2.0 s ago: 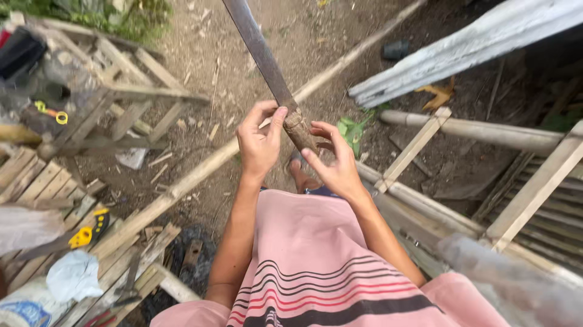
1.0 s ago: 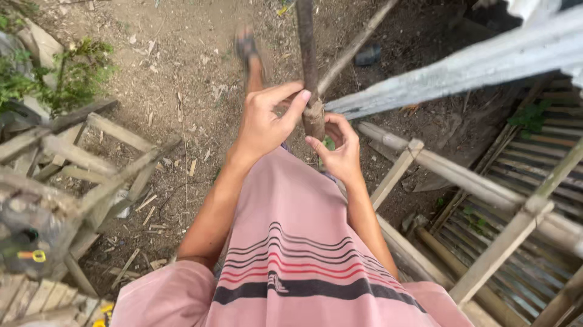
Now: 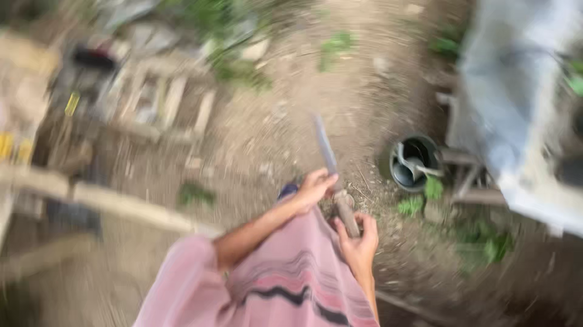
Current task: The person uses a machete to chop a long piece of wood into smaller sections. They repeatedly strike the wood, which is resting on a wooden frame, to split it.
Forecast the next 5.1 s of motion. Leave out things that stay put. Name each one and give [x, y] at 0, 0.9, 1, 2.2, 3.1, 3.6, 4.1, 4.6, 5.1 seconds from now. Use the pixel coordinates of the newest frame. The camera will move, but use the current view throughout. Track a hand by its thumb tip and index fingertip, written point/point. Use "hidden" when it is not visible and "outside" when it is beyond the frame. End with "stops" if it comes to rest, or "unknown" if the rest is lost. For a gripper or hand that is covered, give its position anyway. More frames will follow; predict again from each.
machete with wooden handle: [332, 173] [161, 257] [132, 286] [75, 267] outside outside outside outside outside
left hand: [332, 169]/[334, 170] [172, 249]/[176, 241] [142, 276]/[147, 269] [64, 273]/[73, 264] outside outside outside outside outside
right hand: [335, 215]/[351, 210] [198, 250]/[176, 234] [160, 262]/[132, 249] outside outside outside outside outside outside

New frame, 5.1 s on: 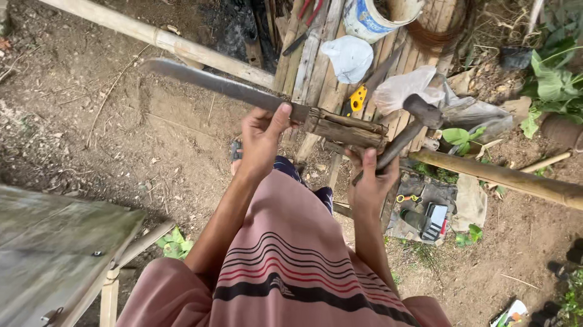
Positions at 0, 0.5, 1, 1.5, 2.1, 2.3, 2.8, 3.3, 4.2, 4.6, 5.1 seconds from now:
machete with wooden handle: [269, 101] [266, 99] [246, 85] [244, 76] [248, 83] [239, 61] [215, 66] [156, 59] [188, 82] [197, 86] [211, 75]
hammer: [405, 134] [419, 157] [489, 273] [361, 164] [405, 188] [381, 169] [307, 126] [289, 130] [262, 120] [239, 112] [309, 156]
left hand: [286, 109]/[293, 114] [242, 92]/[249, 93] [217, 77]/[230, 78] [214, 75]/[226, 77] [229, 63]/[237, 60] [253, 74]/[256, 71] [243, 89]/[241, 87] [190, 83]/[187, 82] [166, 62]/[176, 65] [169, 63]/[183, 63] [190, 59]/[202, 60]
right hand: [375, 151]/[380, 147] [393, 177]/[384, 165] [371, 192]/[365, 192] [362, 189]/[339, 186] [381, 194]/[356, 186] [363, 181]/[344, 181] [311, 136]/[303, 141] [298, 134]/[289, 143] [272, 151]/[268, 156] [269, 152]/[266, 153] [299, 184]/[293, 178]

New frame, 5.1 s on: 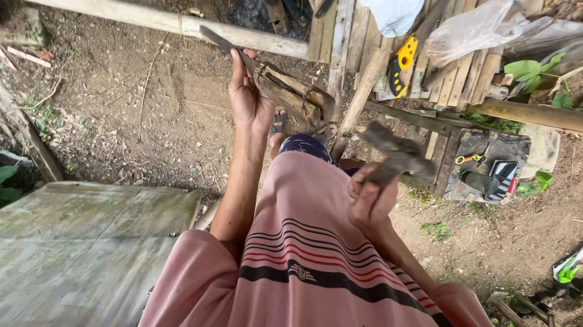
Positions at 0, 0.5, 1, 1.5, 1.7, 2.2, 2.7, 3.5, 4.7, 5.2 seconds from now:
machete with wooden handle: [255, 68] [270, 43] [263, 58] [271, 54] [269, 53] [264, 61] [246, 61] [238, 102] [308, 70] [378, 87]
hammer: [392, 163] [354, 113] [542, 219] [370, 124] [501, 240] [388, 141] [364, 104] [342, 57] [349, 59] [349, 59]
left hand: [231, 56]/[244, 54] [249, 51]/[258, 39] [246, 55]/[258, 42] [252, 47]/[266, 36] [254, 48]/[270, 35] [252, 60]/[259, 50] [256, 70]/[257, 72] [250, 111]/[252, 114] [343, 90]/[341, 92] [398, 124]/[394, 124]
right hand: [367, 178]/[357, 170] [369, 156]/[362, 142] [427, 195]/[415, 182] [376, 160]/[366, 162] [392, 177]/[375, 180] [380, 172]/[366, 166] [372, 120]/[357, 125] [331, 67]/[347, 50] [333, 119]/[348, 114] [362, 144]/[382, 142]

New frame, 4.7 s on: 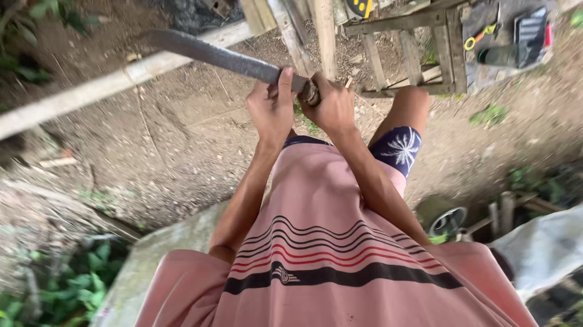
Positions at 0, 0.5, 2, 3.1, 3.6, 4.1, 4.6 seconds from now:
machete with wooden handle: [251, 68] [327, 41] [178, 53] [184, 50] [186, 54] [192, 57] [193, 59]
hammer: [294, 16] [294, 16] [294, 16] hidden [226, 64] [190, 74] [183, 59]
left hand: [290, 72]/[292, 72] [367, 68]/[365, 67] [182, 83]/[179, 78] [165, 62]/[190, 77] [172, 66]/[194, 81] [179, 72]/[198, 81] [180, 74]/[200, 80]
right hand: [303, 96]/[314, 84] [346, 100]/[366, 87] [193, 91]/[188, 92] [320, 43]/[324, 37] [239, 79]/[238, 81] [206, 85]/[211, 85] [197, 72]/[201, 76]

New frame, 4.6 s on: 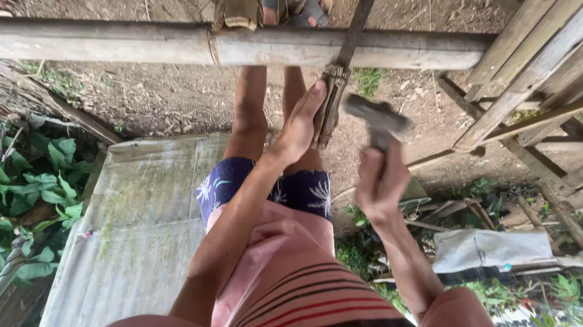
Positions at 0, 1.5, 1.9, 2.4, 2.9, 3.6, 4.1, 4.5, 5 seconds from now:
machete with wooden handle: [346, 53] [329, 50] [324, 45] [329, 34] [324, 42] [437, 84] [459, 86] [481, 66] [477, 74]
hammer: [378, 132] [345, 114] [354, 115] [352, 118] [378, 113] [569, 69] [569, 53] stops
left hand: [316, 80]/[335, 89] [303, 81]/[329, 100] [300, 79]/[324, 92] [296, 73]/[314, 73] [298, 76]/[324, 95] [327, 128]/[315, 99] [347, 140]/[345, 104] [357, 125]/[358, 98] [366, 128]/[347, 105]
right hand: [378, 149]/[370, 138] [346, 140]/[346, 129] [350, 134]/[349, 125] [351, 127]/[351, 117] [364, 125]/[360, 111] [536, 79]/[516, 81] [580, 69]/[575, 75] [431, 90]/[407, 88] [439, 94]/[413, 89]

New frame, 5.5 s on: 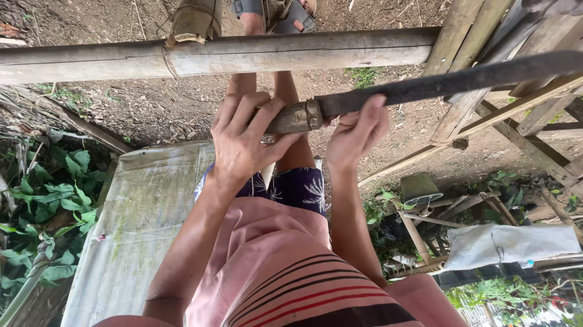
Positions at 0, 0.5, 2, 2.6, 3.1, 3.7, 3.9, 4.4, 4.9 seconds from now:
machete with wooden handle: [405, 91] [403, 101] [362, 1] [354, 3] [332, 32] [336, 51] [341, 52] [345, 56] [341, 47]
left hand: [296, 129]/[279, 103] [311, 133]/[282, 103] [286, 89]/[299, 93] [286, 86]/[299, 93] [298, 91]/[316, 96] [285, 102]/[285, 101] [261, 84]/[260, 78] [208, 61]/[202, 60] [266, 75]/[258, 68]
right hand: [386, 100]/[359, 107] [398, 96]/[367, 97] outside/[355, 1] [345, 39]/[355, 31] [361, 57]/[355, 43] [320, 89]/[339, 78] [323, 87]/[343, 72] [324, 91]/[329, 86] [325, 88]/[328, 83]

